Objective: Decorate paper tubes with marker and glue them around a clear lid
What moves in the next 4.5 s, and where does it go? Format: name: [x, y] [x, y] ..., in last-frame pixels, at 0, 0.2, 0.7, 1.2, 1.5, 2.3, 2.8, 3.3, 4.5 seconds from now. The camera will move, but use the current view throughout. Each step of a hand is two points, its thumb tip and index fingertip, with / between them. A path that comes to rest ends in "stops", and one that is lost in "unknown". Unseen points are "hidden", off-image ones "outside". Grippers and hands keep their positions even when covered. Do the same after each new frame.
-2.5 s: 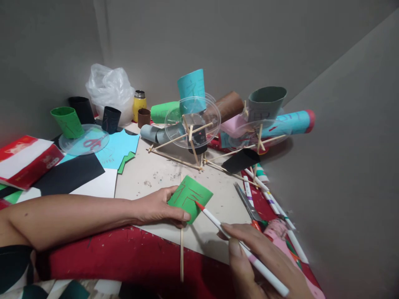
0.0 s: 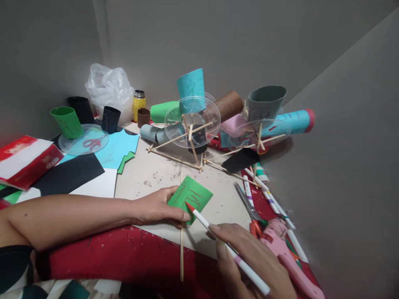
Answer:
green paper tube: [190, 199] [190, 199] [190, 199] [190, 199] [190, 199] [190, 199] [192, 207] [189, 202] [187, 225]
white marker with red tip: [227, 248] [237, 250] [241, 252] [236, 253] [224, 251] [245, 253] [250, 213] [232, 213] [246, 221]
left hand: [196, 220]/[192, 205] [196, 219]/[192, 205] [196, 219]/[194, 204] [196, 220]/[192, 205] [194, 223]/[192, 204] [196, 220]/[195, 203] [191, 236]/[194, 202] [186, 227]/[190, 190] [198, 249]/[191, 239]
right hand: [224, 241]/[213, 235] [230, 241]/[219, 235] [233, 244]/[226, 235] [229, 245]/[219, 239] [220, 245]/[208, 238] [235, 244]/[227, 237] [233, 217]/[232, 201] [222, 216]/[217, 205] [233, 223]/[228, 214]

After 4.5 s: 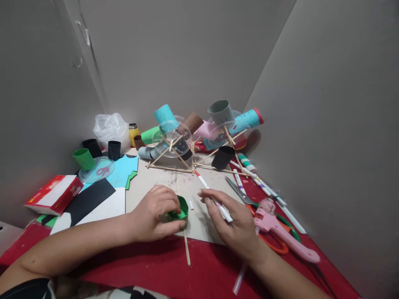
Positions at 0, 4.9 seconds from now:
green paper tube: [178, 209] [94, 163]
white marker with red tip: [213, 196] [379, 210]
left hand: [187, 224]/[182, 219] [220, 155]/[227, 147]
right hand: [208, 201]/[201, 194] [341, 190]/[327, 180]

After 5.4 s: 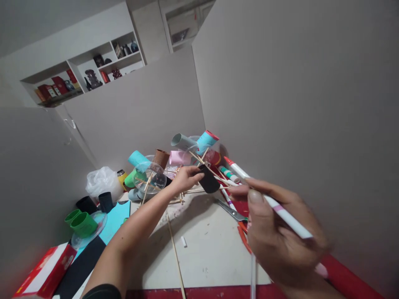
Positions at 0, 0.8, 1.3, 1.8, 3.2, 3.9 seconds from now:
white marker with red tip: [266, 198] [181, 222] [187, 221] [190, 217] [181, 220] [193, 230]
black paper tube: [208, 179] [177, 256] [182, 246] [174, 241] [170, 242] [167, 227]
left hand: [205, 175]/[202, 178] [171, 236]/[173, 241] [175, 258]/[192, 229] [176, 264]/[189, 243] [167, 253]/[183, 258] [169, 239]/[175, 228]
right hand: [249, 194]/[243, 180] [180, 227]/[168, 222] [185, 226]/[174, 219] [188, 224]/[178, 211] [180, 224]/[173, 218] [192, 232]/[185, 219]

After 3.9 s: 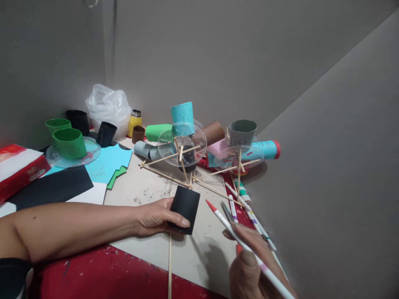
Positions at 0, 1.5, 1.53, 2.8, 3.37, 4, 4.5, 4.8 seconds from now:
white marker with red tip: [249, 252] [229, 245] [230, 245] [221, 246] [234, 247] [225, 250] [234, 259] [235, 254]
left hand: [191, 230]/[189, 214] [195, 233]/[193, 213] [195, 233]/[193, 213] [195, 232]/[189, 213] [196, 232]/[192, 213] [194, 233]/[188, 216] [193, 239]/[190, 212] [193, 235]/[190, 212]
right hand: [239, 248]/[237, 229] [217, 240]/[213, 230] [217, 240]/[214, 230] [211, 243]/[208, 233] [221, 240]/[219, 233] [213, 244]/[209, 237] [216, 249]/[213, 242] [220, 243]/[219, 238]

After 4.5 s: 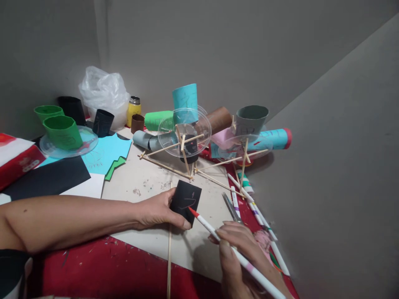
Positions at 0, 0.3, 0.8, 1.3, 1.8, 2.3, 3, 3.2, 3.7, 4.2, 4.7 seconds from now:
white marker with red tip: [237, 253] [238, 248] [234, 246] [238, 254] [237, 250] [242, 253] [229, 213] [231, 214] [230, 222] [263, 257] [242, 248]
black paper tube: [185, 203] [186, 202] [186, 204] [187, 202] [186, 205] [186, 202] [195, 220] [198, 217] [194, 219] [192, 205] [192, 205]
left hand: [194, 232]/[190, 204] [194, 228]/[191, 204] [196, 230]/[191, 207] [196, 232]/[193, 204] [197, 205]/[193, 205] [196, 200]/[194, 203] [195, 220]/[204, 224] [196, 220]/[205, 220] [199, 258]/[201, 210] [198, 231]/[193, 205] [198, 231]/[195, 206]
right hand: [218, 242]/[215, 236] [222, 236]/[222, 232] [219, 236]/[218, 232] [224, 241]/[217, 248] [225, 238]/[220, 251] [232, 241]/[223, 246] [219, 211]/[214, 201] [220, 210]/[215, 203] [216, 219]/[213, 207] [246, 250]/[246, 231] [223, 239]/[223, 224]

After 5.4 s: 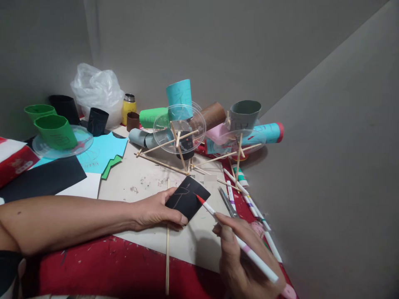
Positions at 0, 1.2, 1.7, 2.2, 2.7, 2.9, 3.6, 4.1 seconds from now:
white marker with red tip: [236, 238] [255, 247] [232, 240] [233, 238] [238, 237] [239, 238] [232, 247] [224, 241]
right hand: [221, 229]/[217, 218] [233, 231]/[238, 221] [219, 232]/[217, 223] [218, 229]/[216, 223] [223, 229]/[221, 223] [225, 227]/[222, 222] [219, 237]/[219, 231] [212, 233]/[210, 225]

